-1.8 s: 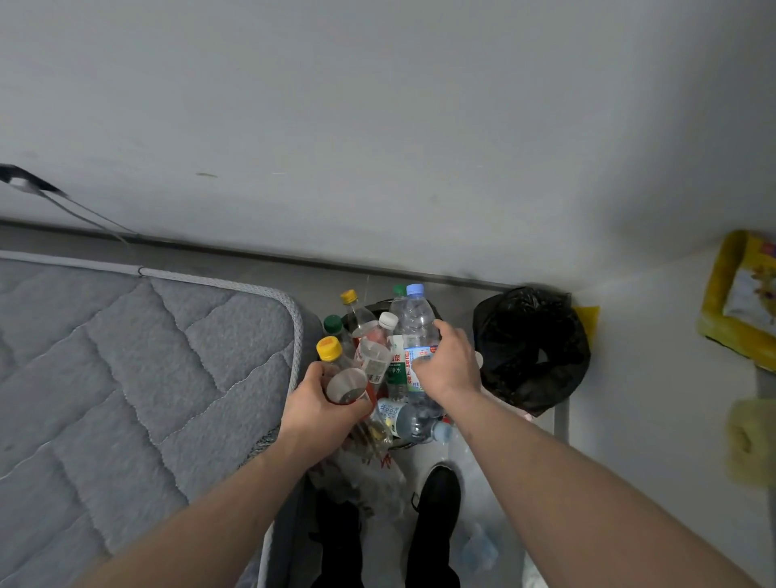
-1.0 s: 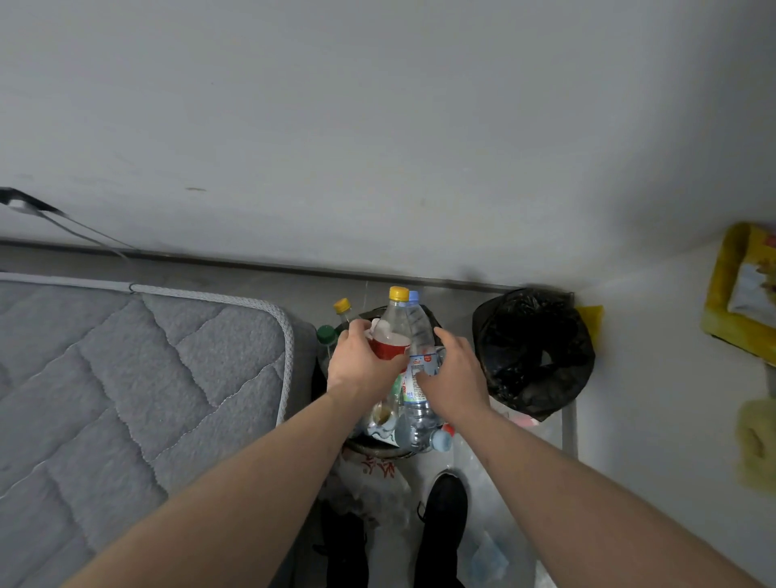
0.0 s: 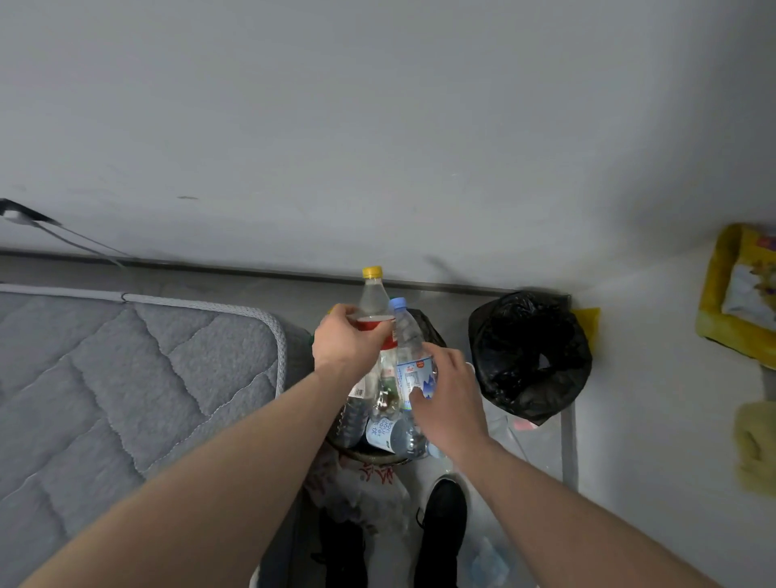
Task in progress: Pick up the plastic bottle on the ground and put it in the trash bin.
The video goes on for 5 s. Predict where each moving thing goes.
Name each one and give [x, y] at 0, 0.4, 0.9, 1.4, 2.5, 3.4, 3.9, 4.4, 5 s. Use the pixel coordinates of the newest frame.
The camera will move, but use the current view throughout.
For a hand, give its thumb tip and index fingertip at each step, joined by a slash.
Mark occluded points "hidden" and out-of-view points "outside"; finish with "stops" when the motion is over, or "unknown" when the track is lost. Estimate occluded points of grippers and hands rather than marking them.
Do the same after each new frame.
yellow-capped bottle with red label: [380, 339] [380, 344] [368, 345] [360, 319] hidden hidden hidden [400, 314] [428, 324]
white-capped bottle with white and red label: [359, 398] [360, 421] [356, 452] [355, 438] [363, 371] [358, 390] stops
left hand: [392, 319]/[359, 312] [393, 340]/[355, 321] [346, 394]/[328, 384] [375, 446]/[330, 422] [374, 377]/[345, 361] [300, 306]/[289, 302] [299, 309]/[298, 309] [299, 310]/[300, 309] [292, 308]/[288, 314]
right hand: [417, 390]/[423, 344] [406, 389]/[421, 343] [403, 395]/[408, 351] [407, 424]/[391, 371] [410, 400]/[403, 352] [457, 324]/[457, 311] [437, 332]/[438, 326] [435, 325]/[437, 331] [436, 360]/[444, 356]

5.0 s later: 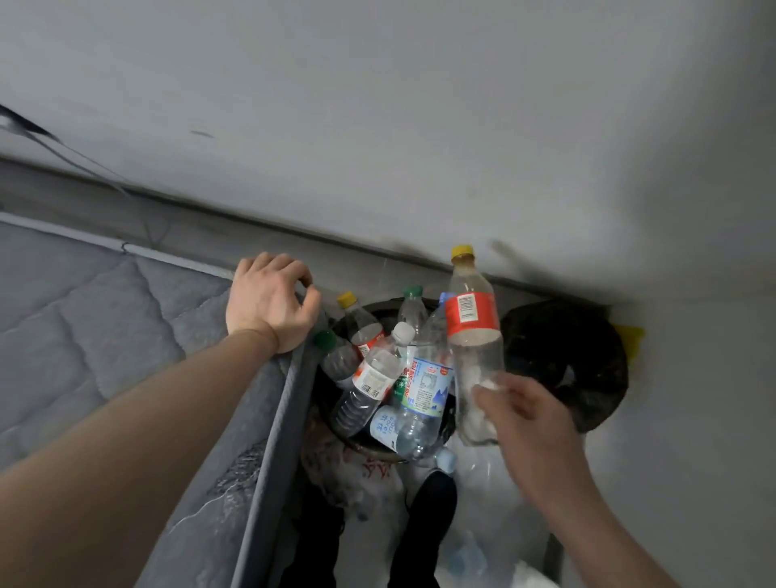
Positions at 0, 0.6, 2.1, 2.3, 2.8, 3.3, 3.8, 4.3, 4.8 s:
yellow-capped bottle with red label: [474, 346] [409, 353] [401, 360] [400, 351] [398, 355] [398, 348] [401, 357] stops
blue-capped bottle with blue label: [428, 382] [428, 382] [439, 359] [440, 358] [441, 356] [441, 353] [436, 370] stops
white-capped bottle with white and red label: [371, 382] [371, 382] [358, 348] [363, 342] [362, 351] stops
clear plastic bag with red and white print: [352, 473] [352, 473] [352, 473] [352, 473] [352, 473] [352, 473] [352, 473] [352, 473] [363, 487]
left hand: [311, 288]/[305, 292] [313, 290]/[307, 294] [379, 374]/[349, 348] [371, 364]/[342, 330] [351, 366]/[334, 341] [348, 347]/[336, 329] [334, 502]/[344, 449] outside outside/[457, 568]
right hand: [476, 389]/[484, 383] [381, 401]/[435, 379] [388, 404]/[431, 375] [373, 400]/[419, 370] [369, 414]/[421, 357] [374, 391]/[402, 348] [459, 584]/[489, 514] outside outside

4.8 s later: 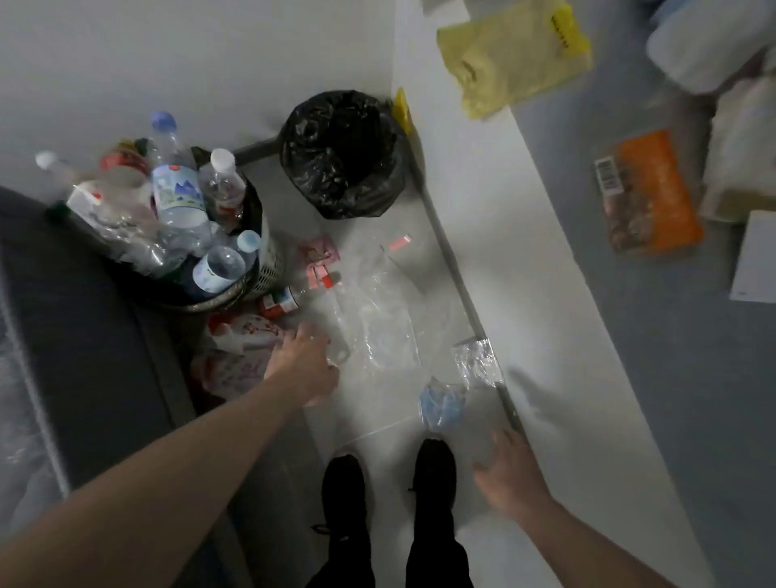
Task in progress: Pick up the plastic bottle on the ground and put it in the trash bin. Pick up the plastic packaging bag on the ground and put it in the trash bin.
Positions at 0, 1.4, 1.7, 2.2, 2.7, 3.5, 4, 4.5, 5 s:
red-capped bottle with red and white label: [286, 299] [191, 320] [187, 305] [195, 301] [211, 299] [175, 293] stops
clear plastic bag with red and white print: [249, 354] [280, 392] [315, 353] [358, 322] [363, 336] [322, 338] [334, 342] stops
orange snack packet: [646, 194] [646, 194] [646, 194] [646, 194] [646, 194] [646, 194] [646, 194] [646, 194] [663, 189]
left hand: [334, 369]/[327, 341] [68, 313]/[37, 268] [117, 298]/[120, 309] [159, 294]/[157, 309] [153, 288]/[166, 311] outside outside outside [741, 278]/[716, 161]
right hand: [478, 467]/[492, 439] [120, 375]/[153, 313] [112, 339]/[150, 292] [179, 316]/[175, 294] [185, 318]/[187, 292] [192, 276]/[190, 225] [639, 469]/[699, 314] outside outside

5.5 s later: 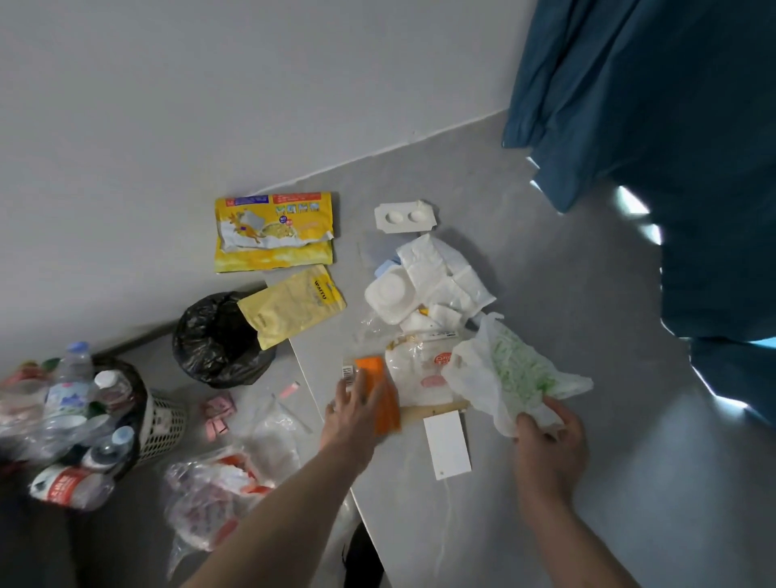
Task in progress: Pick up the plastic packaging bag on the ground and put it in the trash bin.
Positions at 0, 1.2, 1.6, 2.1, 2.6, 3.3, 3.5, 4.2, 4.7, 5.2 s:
orange snack packet: [373, 395] outside outside outside [96, 320] [165, 320] hidden hidden hidden hidden
white plastic bag with green print: [513, 373] [425, 502] outside [158, 467] [194, 395] [245, 313] [253, 339] [244, 341] [237, 343] [237, 343]
left hand: [384, 436]/[380, 377] outside outside outside [65, 330]/[97, 327] [121, 324]/[141, 316] [107, 320]/[131, 312] [154, 334]/[178, 325] [180, 505]/[197, 501] [174, 491]/[187, 475]
right hand: [522, 422]/[542, 403] outside outside [72, 573]/[101, 527] [167, 357]/[191, 347] [184, 315]/[210, 299] [191, 342]/[212, 330] [205, 379]/[204, 367] [258, 516]/[262, 496] [228, 487]/[241, 460]

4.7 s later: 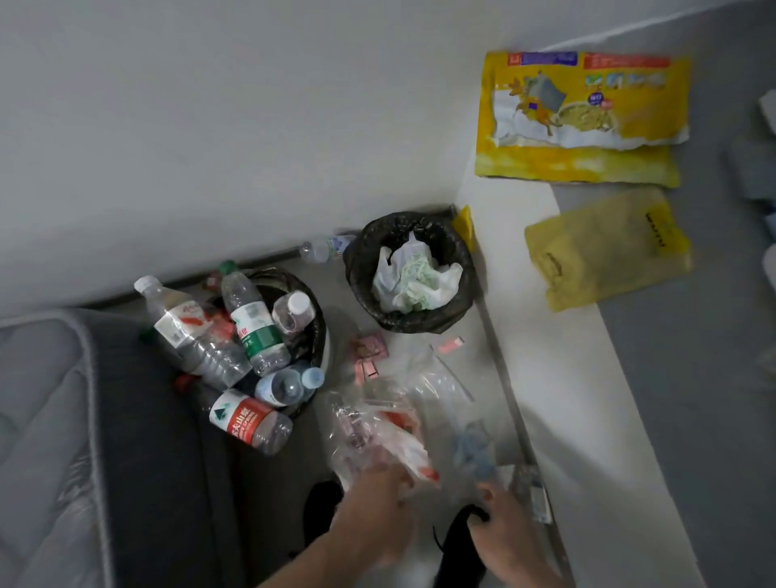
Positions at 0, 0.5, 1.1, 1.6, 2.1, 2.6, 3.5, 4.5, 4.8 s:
clear plastic bag with red and white print: [381, 439] [381, 439] [380, 463] [385, 468] [392, 540] [389, 481] [430, 426] [404, 275] [412, 303]
small clear and blue wrapper: [474, 449] [474, 449] [474, 449] [504, 422] [459, 446] [486, 419] [487, 368] [435, 282] [434, 299]
left hand: [407, 498]/[415, 490] [367, 456]/[373, 436] [376, 450]/[335, 442] [355, 451]/[341, 425] [345, 513]/[339, 474] [358, 466]/[353, 431] [383, 400]/[369, 317] [408, 263]/[418, 244] [406, 299]/[412, 281]
right hand: [469, 517]/[465, 487] [419, 462]/[429, 429] [415, 479]/[428, 461] [482, 454]/[486, 452] [485, 507]/[490, 488] [455, 441]/[486, 411] [494, 415]/[541, 335] [417, 271]/[448, 236] [424, 290]/[446, 259]

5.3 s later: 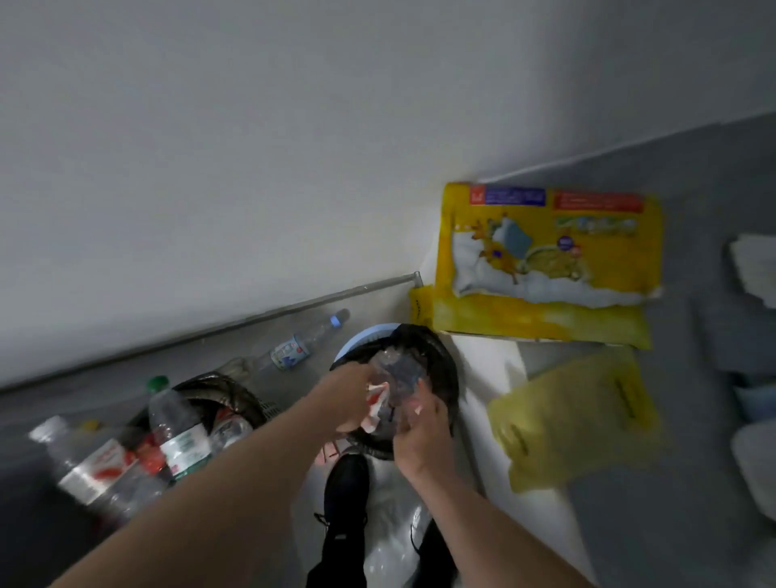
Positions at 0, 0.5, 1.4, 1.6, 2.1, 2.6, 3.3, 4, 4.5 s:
clear plastic bag with red and white print: [386, 398] [444, 422] [444, 422] [444, 422] [444, 422] [444, 422] hidden hidden hidden
pale yellow plastic pouch: [574, 416] [574, 416] [768, 563] outside outside outside outside [404, 484] [396, 400]
white food bag with red logo: outside outside outside outside outside outside outside [485, 474] [448, 409]
white translucent plastic container: [757, 463] [757, 463] [757, 463] [757, 463] [757, 463] outside [653, 428] [391, 403] [395, 353]
left hand: [367, 399]/[374, 383] [514, 429]/[511, 363] outside outside outside outside outside [392, 476]/[367, 448] [375, 393]/[368, 396]
right hand: [404, 414]/[422, 384] outside/[668, 545] outside outside outside outside outside [504, 522]/[526, 501] [453, 421]/[469, 407]

